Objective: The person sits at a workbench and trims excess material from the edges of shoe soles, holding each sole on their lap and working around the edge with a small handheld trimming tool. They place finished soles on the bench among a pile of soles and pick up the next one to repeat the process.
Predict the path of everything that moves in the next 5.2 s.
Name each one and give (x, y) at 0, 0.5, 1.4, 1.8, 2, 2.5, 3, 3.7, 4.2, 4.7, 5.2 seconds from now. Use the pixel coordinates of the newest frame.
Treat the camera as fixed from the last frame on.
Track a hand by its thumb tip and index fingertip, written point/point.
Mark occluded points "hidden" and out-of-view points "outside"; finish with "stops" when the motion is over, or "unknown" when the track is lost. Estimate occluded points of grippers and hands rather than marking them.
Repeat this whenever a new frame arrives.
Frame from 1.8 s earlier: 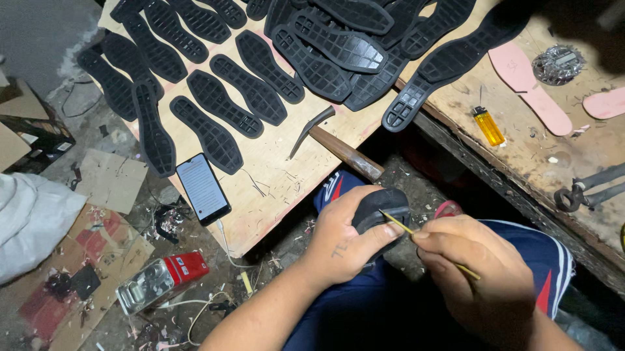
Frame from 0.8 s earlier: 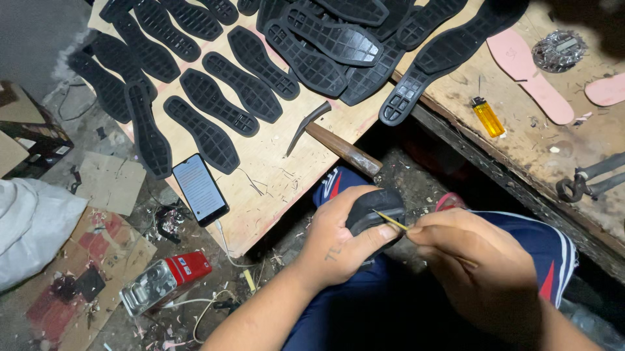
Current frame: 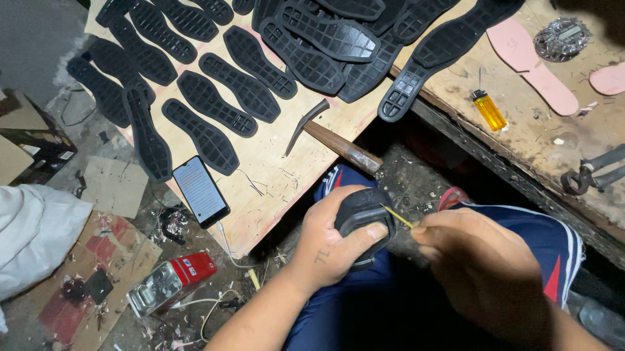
black shoe with ribbed sole and brown stripes: (364, 222) (353, 221) (330, 219) (320, 217) (316, 215) (311, 210) (306, 207) (340, 200) (403, 185) stops
thin yellow stick tool: (408, 224) (394, 226) (358, 228) (350, 233) (347, 232) (342, 237) (349, 243) (386, 217) (434, 233) (427, 226) (434, 217)
left hand: (379, 231)/(374, 198) (367, 228)/(362, 198) (326, 213)/(321, 186) (305, 205)/(303, 185) (297, 203)/(296, 183) (283, 194)/(284, 178) (270, 183)/(277, 170) (330, 175)/(324, 159) (423, 191)/(407, 161) stops
right hand: (427, 247)/(426, 233) (401, 257)/(401, 240) (374, 266)/(364, 250) (362, 271)/(355, 251) (357, 270)/(351, 249) (351, 273)/(346, 254) (357, 271)/(351, 253) (398, 243)/(400, 233) (429, 237)/(433, 226) (418, 230)/(420, 221) (426, 221)/(427, 213)

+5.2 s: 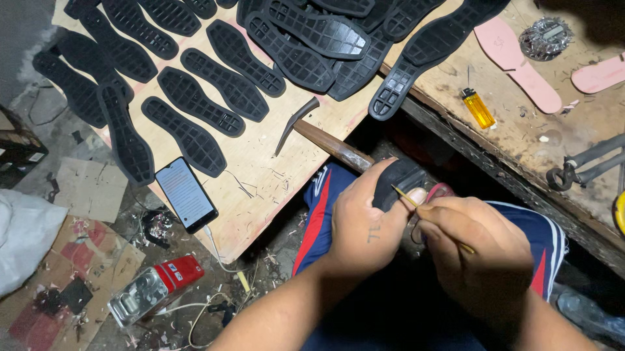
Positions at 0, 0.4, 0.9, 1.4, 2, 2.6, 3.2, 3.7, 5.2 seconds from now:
black shoe with ribbed sole and brown stripes: (402, 187) (402, 188) (404, 188) (401, 194) (415, 193) (423, 194) (421, 193) (414, 203) (420, 201)
thin yellow stick tool: (432, 218) (432, 220) (450, 222) (453, 192) (517, 219) (449, 223) (463, 217) (454, 206) hidden
left hand: (420, 192)/(403, 165) (419, 192)/(401, 162) (422, 194)/(412, 171) (421, 218)/(399, 166) (432, 198)/(423, 170) (436, 200)/(430, 175) (435, 199)/(429, 175) (426, 210)/(405, 160) (367, 210)/(369, 172)
right hand: (423, 222)/(425, 215) (425, 220)/(427, 213) (448, 216)/(447, 212) (424, 203)/(418, 176) (518, 218)/(493, 197) (444, 220)/(441, 214) (465, 215)/(462, 209) (432, 222)/(429, 175) (475, 207)/(478, 218)

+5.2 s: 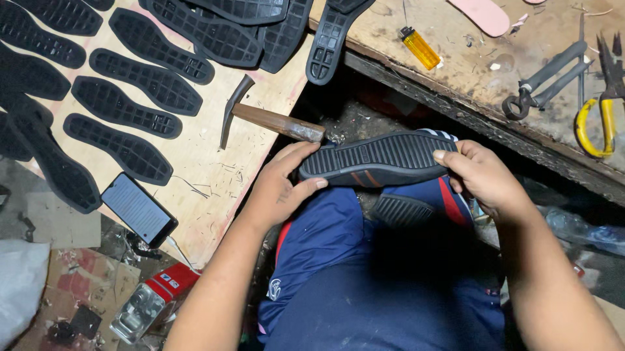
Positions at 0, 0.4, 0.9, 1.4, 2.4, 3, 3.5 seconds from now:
black shoe with ribbed sole and brown stripes: (379, 162) (380, 161) (379, 162) (378, 164) (381, 189) (385, 188) (388, 188)
left hand: (323, 185)/(317, 145) (322, 184)/(322, 153) (324, 187)/(322, 156) (323, 192)/(322, 157) (329, 214)/(325, 199) (346, 203)/(353, 170) (395, 203)/(360, 169)
right hand: (437, 155)/(443, 166) (437, 155)/(442, 166) (437, 158)/(439, 168) (438, 157)/(441, 166) (436, 195)/(444, 174) (434, 198)/(441, 176) (434, 202)/(445, 170)

